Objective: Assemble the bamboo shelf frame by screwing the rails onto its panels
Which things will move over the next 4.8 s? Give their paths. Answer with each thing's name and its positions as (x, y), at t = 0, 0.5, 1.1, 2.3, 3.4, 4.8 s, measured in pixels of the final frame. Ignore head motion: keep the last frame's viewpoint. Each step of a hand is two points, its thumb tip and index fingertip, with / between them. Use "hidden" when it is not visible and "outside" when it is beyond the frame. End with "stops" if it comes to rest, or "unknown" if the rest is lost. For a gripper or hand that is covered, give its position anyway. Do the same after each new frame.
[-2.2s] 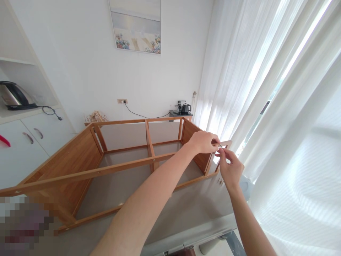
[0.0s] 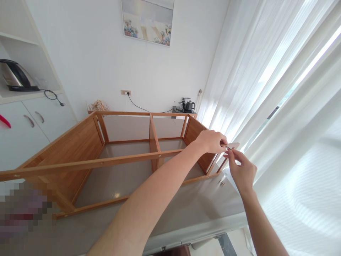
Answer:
small metal hex key: (228, 148) (228, 148) (229, 149) (232, 189) hidden hidden
left hand: (224, 148)/(227, 147) (224, 148)/(227, 147) (225, 147)/(226, 146) (230, 212)/(234, 206) (156, 191)/(151, 189) (148, 188)/(143, 188)
right hand: (230, 151)/(229, 150) (231, 152)/(227, 151) (231, 152)/(227, 153) (229, 189)/(231, 184) (229, 190)/(230, 184) (222, 190)/(221, 192)

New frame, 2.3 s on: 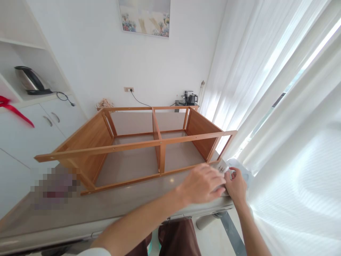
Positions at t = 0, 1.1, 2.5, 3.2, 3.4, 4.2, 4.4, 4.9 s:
small metal hex key: (230, 173) hidden hidden hidden hidden hidden hidden (212, 170)
left hand: (223, 186)/(227, 182) (161, 174)/(156, 173) (153, 172)/(150, 172) (198, 168)/(197, 164) (198, 165)/(198, 164) (198, 164)/(198, 164) (198, 165)/(200, 163) (200, 165)/(201, 162)
right hand: (228, 173)/(230, 169) (227, 174)/(229, 169) (220, 173)/(219, 175) (208, 155)/(207, 155) (208, 155)/(208, 155) (206, 168)/(206, 170) (205, 167)/(206, 169) (208, 167)/(208, 167)

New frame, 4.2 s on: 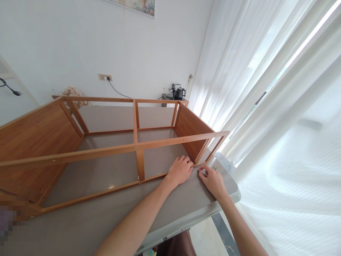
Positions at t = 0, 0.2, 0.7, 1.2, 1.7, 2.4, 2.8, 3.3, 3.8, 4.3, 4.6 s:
left hand: (192, 168)/(192, 167) (192, 168)/(193, 165) (194, 167)/(195, 164) (194, 167)/(194, 164) (193, 166)/(194, 165) (194, 166)/(195, 166) (194, 166)/(194, 165) (193, 164)/(194, 165) (191, 160)/(193, 164) (190, 162)/(193, 164) (188, 159)/(192, 161)
right hand: (200, 170)/(201, 172) (200, 170)/(200, 172) (203, 169)/(203, 170) (201, 169)/(200, 169) (200, 170)/(199, 170) (200, 169)/(198, 168) (204, 174)/(199, 173) (203, 169)/(200, 163) (200, 166)/(197, 164) stops

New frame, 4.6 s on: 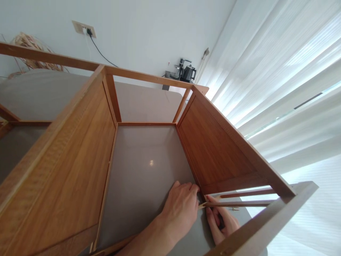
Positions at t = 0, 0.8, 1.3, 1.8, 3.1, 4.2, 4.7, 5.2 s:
small metal hex key: (217, 217) (218, 218) (220, 217) (223, 223) (230, 231) hidden hidden hidden
left hand: (195, 193)/(199, 194) (199, 200)/(200, 199) (206, 215)/(205, 209) (207, 217)/(206, 207) (213, 222)/(207, 207) (208, 218)/(206, 209) (209, 217)/(206, 208) (208, 216)/(207, 206)
right hand: (209, 209)/(207, 196) (211, 213)/(205, 203) (214, 217)/(208, 209) (220, 224)/(215, 214) (228, 228)/(223, 217) (231, 234)/(221, 223) (228, 235)/(220, 229) (228, 236)/(219, 220)

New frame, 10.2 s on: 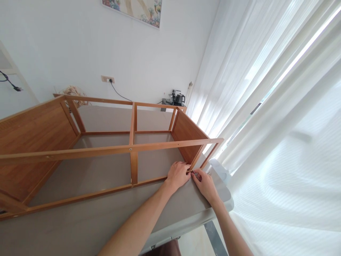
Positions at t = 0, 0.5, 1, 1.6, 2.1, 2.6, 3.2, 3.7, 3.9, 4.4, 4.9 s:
left hand: (190, 172)/(191, 171) (189, 171)/(189, 168) (189, 172)/(188, 166) (186, 172)/(186, 172) (186, 172)/(186, 173) (186, 171)/(187, 170) (186, 171)/(186, 171) (185, 166)/(186, 171) (186, 168)/(187, 167) (186, 171)/(191, 166) (189, 171)/(188, 162)

